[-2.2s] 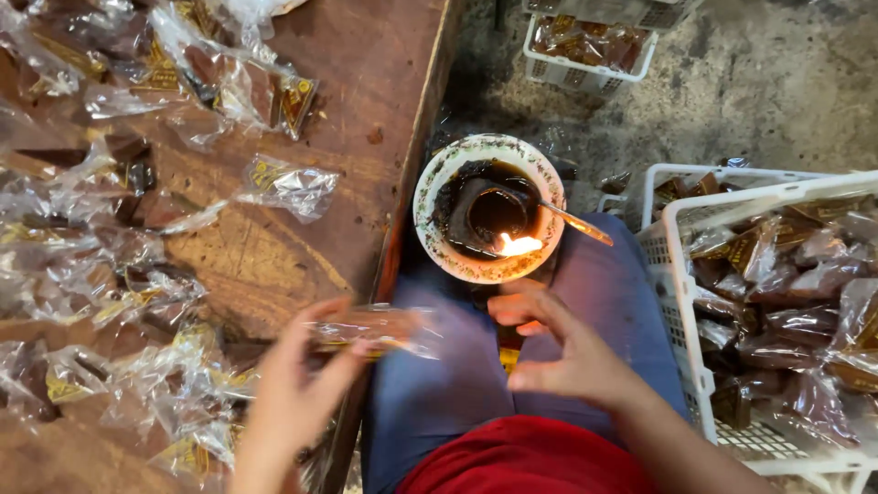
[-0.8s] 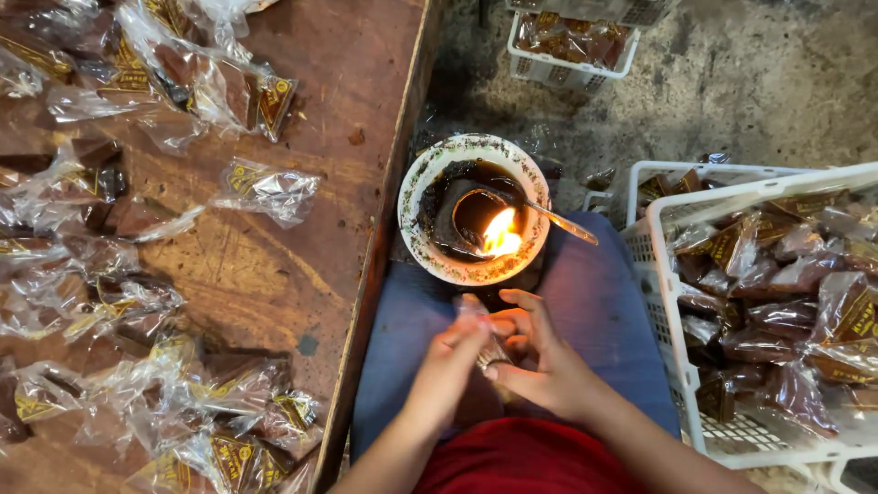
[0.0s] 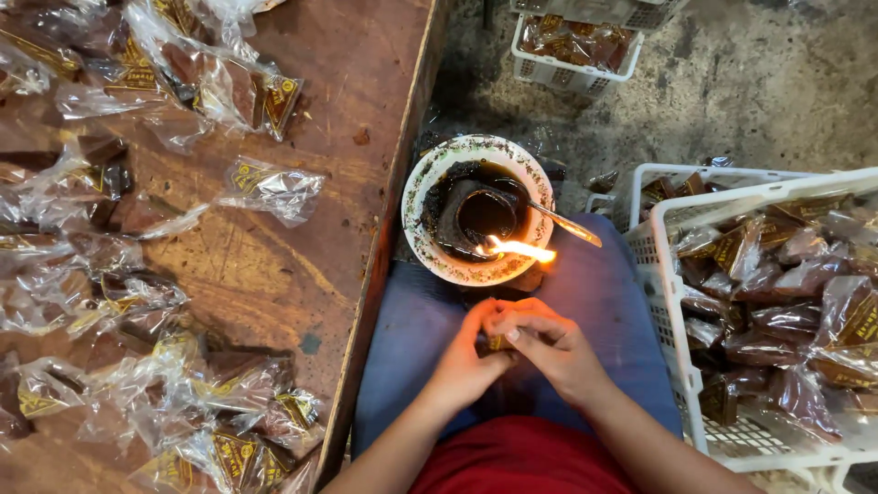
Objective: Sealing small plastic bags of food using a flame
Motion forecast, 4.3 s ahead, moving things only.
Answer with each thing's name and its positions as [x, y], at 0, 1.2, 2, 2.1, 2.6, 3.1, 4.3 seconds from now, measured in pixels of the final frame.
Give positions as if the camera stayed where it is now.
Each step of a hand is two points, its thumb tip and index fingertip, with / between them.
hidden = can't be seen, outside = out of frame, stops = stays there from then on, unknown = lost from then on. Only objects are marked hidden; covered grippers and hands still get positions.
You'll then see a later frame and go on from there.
bagged brown sweet: [250, 373] [307, 309] [450, 360] [459, 367] [465, 379] [498, 328] [508, 309]
left hand: [510, 358]/[503, 305] [295, 317]/[314, 323] [421, 328]/[431, 330] [433, 331]/[437, 328] [447, 342]/[440, 299] [482, 360]/[466, 309] [454, 300]/[452, 289]
right hand: [512, 337]/[499, 329] [529, 337]/[503, 320] [467, 439]/[475, 316] [474, 425]/[501, 283] [493, 386]/[479, 359] [541, 319]/[529, 313] [504, 289]/[508, 306]

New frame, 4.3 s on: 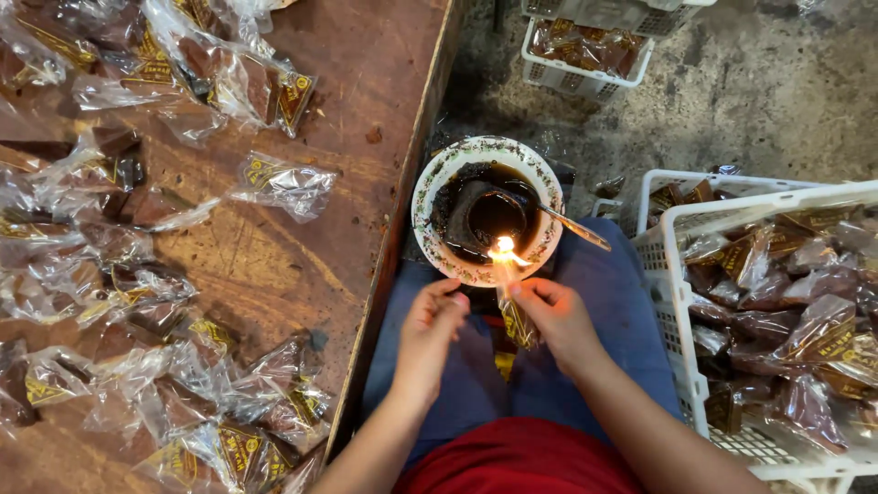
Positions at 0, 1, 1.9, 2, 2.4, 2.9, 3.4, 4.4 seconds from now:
brown triangular sweet: [272, 373] hidden [431, 328] [459, 335] [453, 355] [477, 381] [474, 323] [555, 321]
clear plastic bag with yellow label: [274, 368] hidden [417, 322] [458, 328] [450, 350] [484, 382] [481, 326] [170, 297]
left hand: [461, 300]/[459, 289] [325, 350]/[315, 317] [436, 343]/[448, 318] [461, 358]/[465, 311] [477, 404]/[467, 314] [449, 346]/[434, 370] [426, 324]/[438, 312] [201, 306]/[181, 294]
right hand: [511, 290]/[515, 308] [722, 285]/[613, 287] [450, 412]/[442, 398] [454, 418]/[420, 377] [485, 395]/[480, 384] [525, 378]/[512, 337] [559, 333]/[537, 336] [566, 324]/[546, 328]

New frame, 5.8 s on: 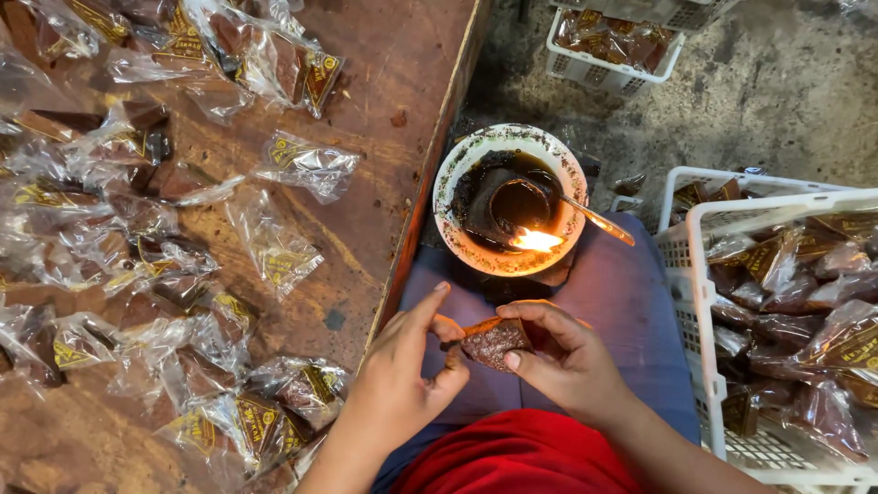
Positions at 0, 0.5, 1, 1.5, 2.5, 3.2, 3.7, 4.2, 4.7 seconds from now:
brown triangular sweet: [494, 343] [503, 344] [548, 321] [567, 320] [498, 304] [532, 339] [544, 352] [522, 343] [507, 352]
clear plastic bag with yellow label: [274, 244] [274, 244] [274, 244] [274, 244] [274, 244] [250, 230] hidden hidden hidden
clear plastic bag with yellow label: [310, 165] [310, 165] [310, 165] [362, 196] [488, 266] [551, 357] [570, 388] [558, 338] [536, 344]
left hand: [455, 359]/[443, 288] [449, 364]/[439, 281] [360, 243]/[351, 205] [378, 222]/[381, 191] [514, 358]/[525, 299] [253, 244]/[248, 231] [598, 391]/[587, 231] [511, 366]/[506, 307] [496, 311]/[498, 316]
right hand: [511, 363]/[502, 316] [534, 361]/[523, 315] [575, 341]/[566, 293] [587, 308]/[580, 267] [530, 351]/[519, 303] [564, 361]/[524, 342] [552, 373]/[526, 355] [561, 370]/[615, 271] [535, 368]/[533, 353]

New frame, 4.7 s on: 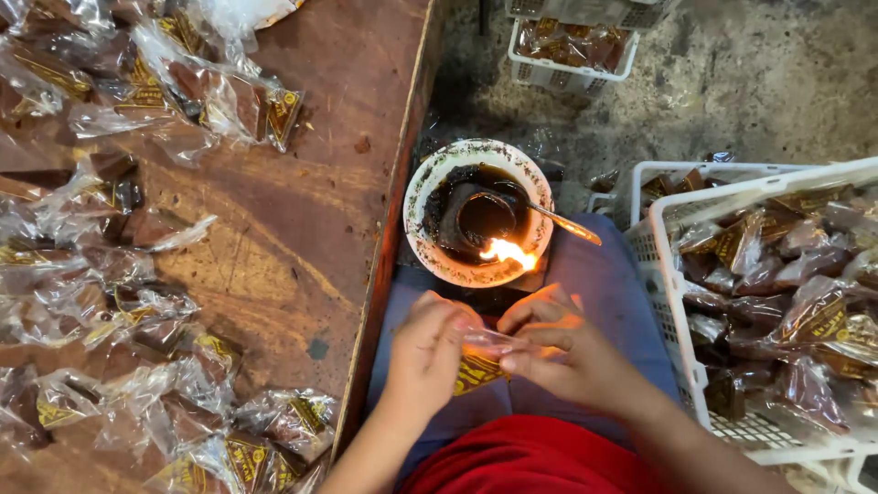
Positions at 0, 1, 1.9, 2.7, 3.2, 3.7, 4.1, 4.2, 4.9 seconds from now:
brown triangular sweet: [480, 360] [507, 296] [594, 350] hidden hidden hidden hidden hidden hidden
clear plastic bag with yellow label: [483, 354] [504, 289] [593, 355] hidden hidden hidden hidden hidden hidden
bagged brown sweet: [209, 362] [209, 362] [209, 362] [475, 353] [493, 355] [493, 329] [494, 310] [479, 308] [589, 353]
left hand: [464, 321]/[467, 325] [485, 308]/[481, 290] [399, 343]/[395, 296] [474, 389]/[454, 288] [461, 334]/[465, 333] [494, 359]/[490, 325] [499, 341]/[491, 316] [477, 322]/[456, 300] [337, 320]/[340, 295]
right hand: [510, 372]/[507, 358] [512, 308]/[514, 287] [613, 353]/[571, 322] [488, 382]/[484, 294] [483, 394]/[492, 299] [546, 321]/[548, 277] [503, 278]/[496, 290] [493, 270]/[503, 290] [591, 364]/[565, 330]

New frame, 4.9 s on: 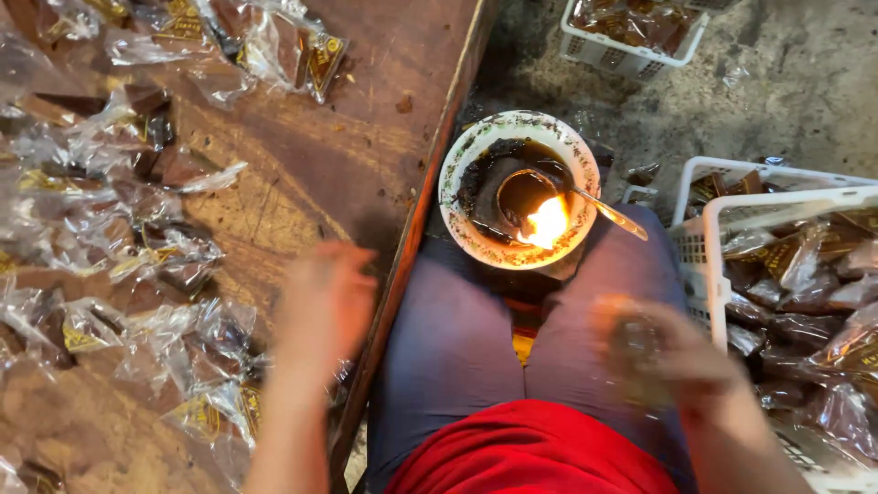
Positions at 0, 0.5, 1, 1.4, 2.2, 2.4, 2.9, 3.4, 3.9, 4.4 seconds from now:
bagged brown sweet: [181, 261] [206, 263] [501, 321] [508, 338] [531, 342] [537, 297] [557, 334] hidden hidden hidden
left hand: [365, 288]/[371, 263] [227, 251]/[228, 243] [469, 310]/[477, 290] [484, 300]/[480, 288] [519, 307]/[523, 298] [526, 314]/[536, 327] [515, 353]/[547, 292] [504, 313]/[497, 252] [425, 297]/[406, 252] [415, 297]/[397, 254]
right hand: [628, 365]/[602, 326] [751, 291]/[639, 340] [532, 316]/[532, 291] [529, 339]/[531, 349] [530, 343]/[520, 319] [539, 298]/[524, 285] [552, 322]/[553, 311] outside [833, 253]/[877, 246] [766, 311]/[781, 282]

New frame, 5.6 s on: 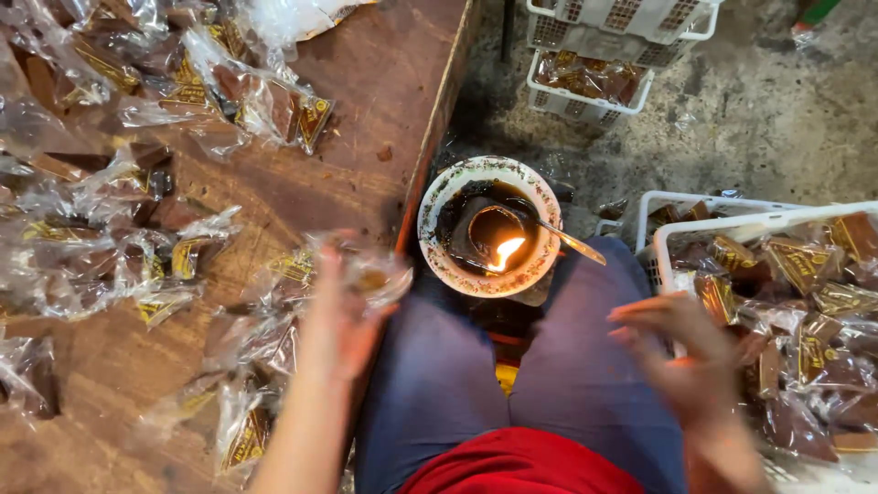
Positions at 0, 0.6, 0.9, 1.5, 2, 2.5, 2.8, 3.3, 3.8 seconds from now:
bagged brown sweet: [364, 274] [507, 347] [525, 354] [514, 354] [497, 354] [506, 322] [517, 360] hidden hidden
bagged brown sweet: [285, 274] [285, 274] [285, 274] [285, 274] [285, 274] [285, 274] [285, 274] [285, 274] [464, 282]
left hand: [325, 257]/[355, 243] [521, 372]/[510, 324] [494, 345]/[505, 338] [485, 341]/[484, 301] [480, 322]/[493, 322] [519, 362]/[516, 334] [496, 375]/[515, 312] [301, 289]/[261, 271] [421, 325]/[434, 318]
right hand: [619, 343]/[625, 319] [535, 353]/[528, 299] [566, 335]/[582, 288] [553, 338]/[534, 341] [511, 378]/[510, 334] [518, 336]/[509, 307] [521, 337]/[530, 336] [725, 287]/[669, 306] [509, 380]/[518, 281]

